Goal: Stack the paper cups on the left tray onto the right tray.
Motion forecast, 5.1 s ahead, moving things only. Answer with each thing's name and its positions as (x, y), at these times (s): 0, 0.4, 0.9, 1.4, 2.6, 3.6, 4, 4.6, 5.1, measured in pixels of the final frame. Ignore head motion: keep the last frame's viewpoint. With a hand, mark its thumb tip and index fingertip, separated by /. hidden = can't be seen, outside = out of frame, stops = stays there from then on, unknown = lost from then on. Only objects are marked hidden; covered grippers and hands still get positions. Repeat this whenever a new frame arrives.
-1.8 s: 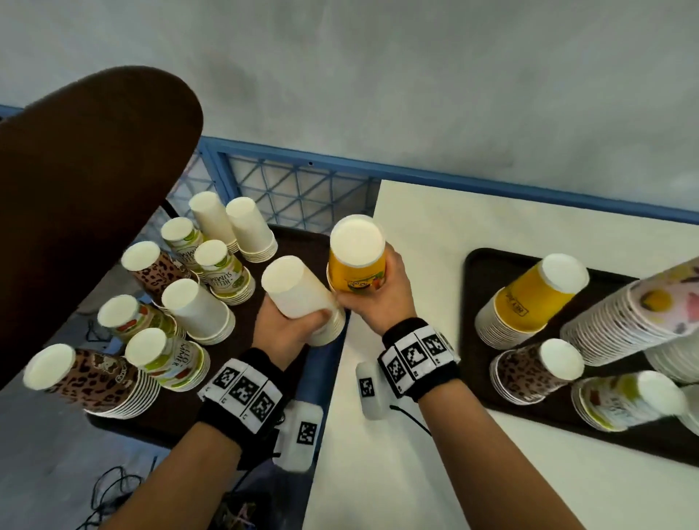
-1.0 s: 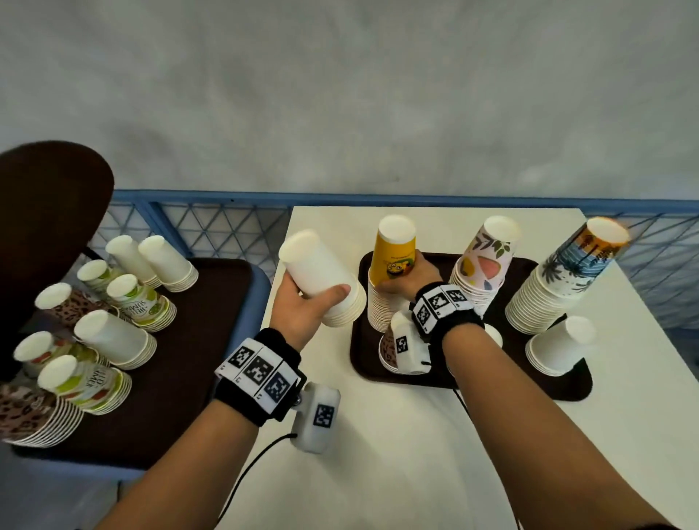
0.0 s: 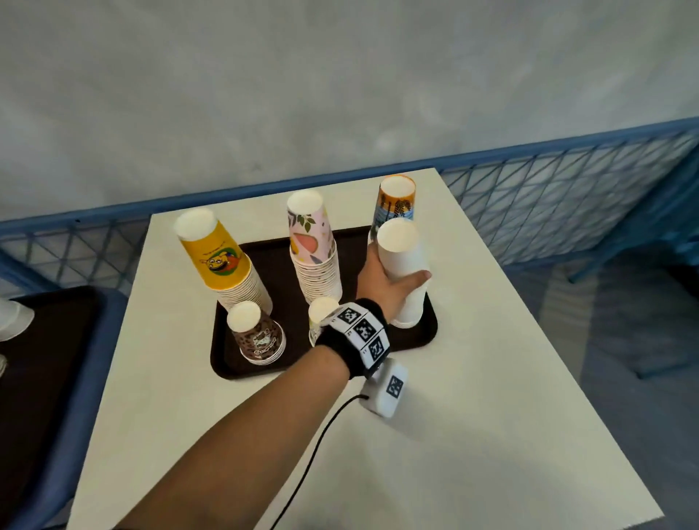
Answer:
short white cup stack: (294, 292) (351, 294) (405, 297) stops
leopard-print cup stack: outside outside outside outside outside (197, 332) (229, 304) (251, 317) (250, 318)
short green fruit-print cup stack: outside outside outside outside outside (341, 318) (323, 304) (332, 313) (331, 325)

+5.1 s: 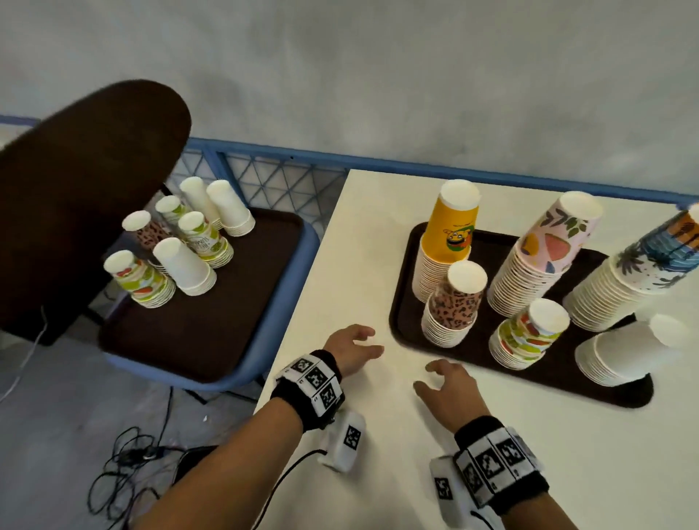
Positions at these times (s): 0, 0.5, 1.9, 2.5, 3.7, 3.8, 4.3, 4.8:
short white cup stack: (185, 266) (185, 264) (206, 286) (409, 303) hidden hidden (637, 347) (637, 347)
short green fruit-print cup stack: (205, 239) (205, 239) (243, 265) (567, 291) (541, 320) stops
left hand: (387, 348)/(379, 334) (181, 265)/(154, 242) (201, 296)/(203, 278) (433, 349)/(413, 298) unknown
right hand: (422, 383)/(431, 368) (238, 283)/(243, 267) (225, 281)/(240, 248) (513, 301)/(578, 259) unknown

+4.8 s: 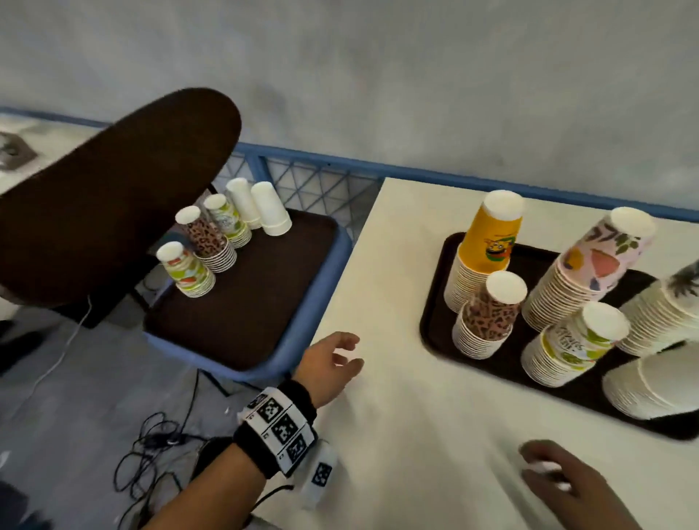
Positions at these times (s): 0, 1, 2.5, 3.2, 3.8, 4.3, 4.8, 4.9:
short green fruit-print cup stack: (186, 269) (267, 302) (402, 333) (627, 307) (578, 320) (584, 329) stops
leopard-print cup stack: (205, 238) (205, 238) (270, 256) (496, 272) (494, 283) (498, 293) stops

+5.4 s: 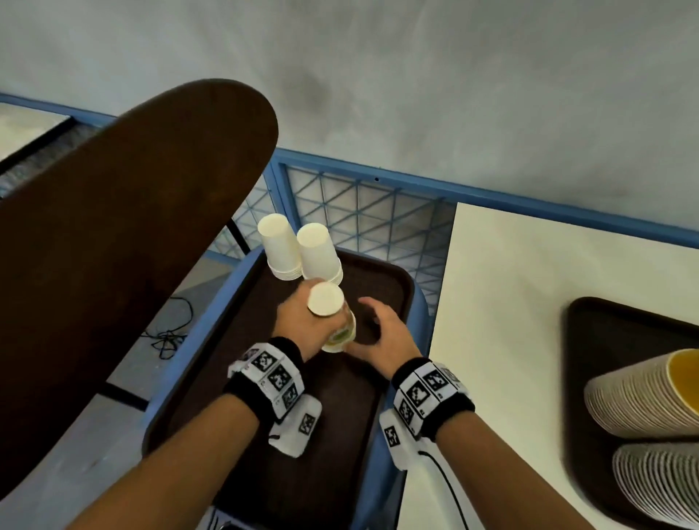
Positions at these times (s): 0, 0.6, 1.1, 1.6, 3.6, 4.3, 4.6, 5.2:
short green fruit-print cup stack: (331, 315) (378, 319) (441, 364) (578, 490) outside stops
short white cup stack: (319, 252) (324, 257) (352, 311) (467, 386) hidden outside outside hidden
left hand: (341, 308)/(324, 283) (340, 243)/(312, 216) (371, 337)/(346, 298) (543, 469)/(478, 379) unknown
right hand: (346, 347)/(358, 304) (351, 347)/(376, 302) (412, 397)/(440, 348) outside/(589, 473) unknown

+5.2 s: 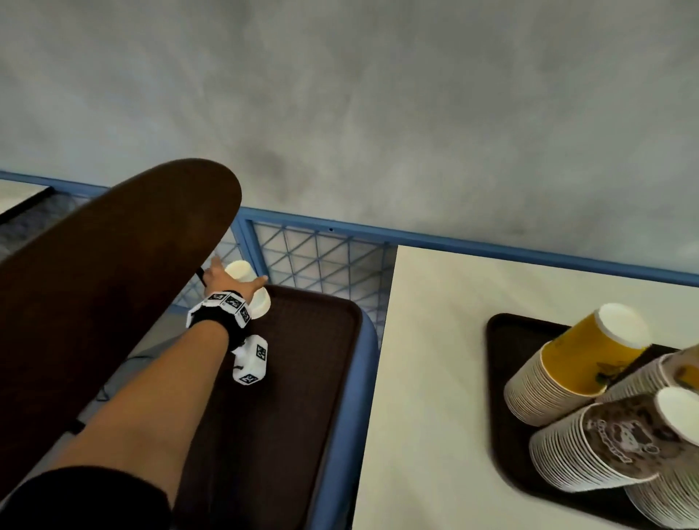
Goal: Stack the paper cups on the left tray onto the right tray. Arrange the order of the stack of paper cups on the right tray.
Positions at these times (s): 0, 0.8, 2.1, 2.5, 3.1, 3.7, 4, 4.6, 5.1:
green fruit-print cup stack: (666, 500) (666, 500) (666, 500) (666, 500) (666, 500) outside outside outside outside
tall pink fruit-print cup stack: (661, 375) (661, 375) (661, 375) (661, 375) (661, 375) (661, 375) (661, 375) outside outside

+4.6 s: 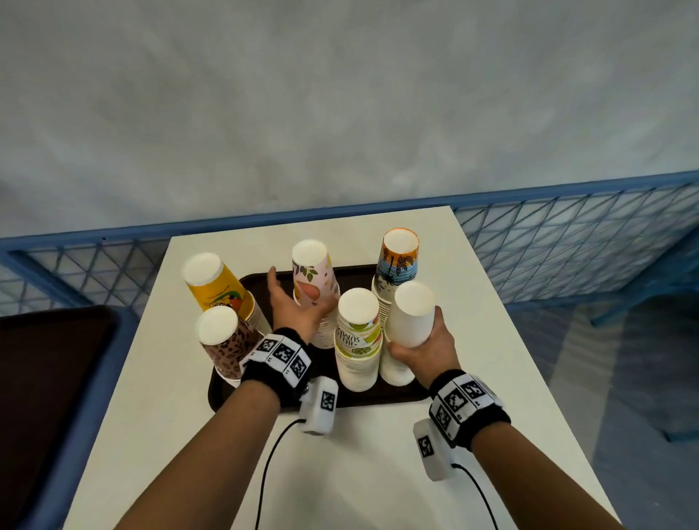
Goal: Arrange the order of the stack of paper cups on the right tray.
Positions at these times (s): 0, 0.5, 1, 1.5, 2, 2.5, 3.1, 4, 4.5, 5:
short green fruit-print cup stack: (358, 321) (358, 321) (358, 321) (371, 314) (376, 300) (376, 300) (370, 317) (388, 317) stops
short white cup stack: (412, 315) (410, 314) (412, 315) (427, 312) (427, 313) (425, 313) (426, 312) (439, 301) (440, 309) (437, 292)
green fruit-print cup stack: (358, 366) (358, 366) (358, 366) (370, 363) (372, 357) (372, 357) (371, 366) (384, 365) stops
white paper cup stack: (399, 364) (397, 362) (398, 365) (410, 364) (411, 362) (410, 363) (411, 366) (424, 355) (422, 361) (423, 350)
tall pink fruit-print cup stack: (315, 286) (292, 276) (306, 291) stops
tall palm-print cup stack: (395, 268) (395, 268) (395, 268) (395, 268) (404, 263) (390, 264) (376, 276) (376, 276) (375, 268) (346, 316)
left hand: (333, 296)/(274, 271) (315, 275)/(275, 259) (348, 334)/(311, 295) (372, 326)/(359, 289) (408, 248)/(393, 217) (398, 256)/(386, 221) (383, 307)/(346, 277) (357, 276)/(331, 261) (387, 285)/(359, 253) (360, 315)/(329, 278)
right hand: (388, 344)/(412, 308) (386, 343)/(413, 306) (388, 343)/(414, 308) (403, 343)/(431, 305) (403, 343)/(429, 304) (403, 344)/(429, 306) (403, 344)/(430, 308) (415, 334)/(444, 294) (416, 342)/(443, 304) (413, 329)/(437, 291)

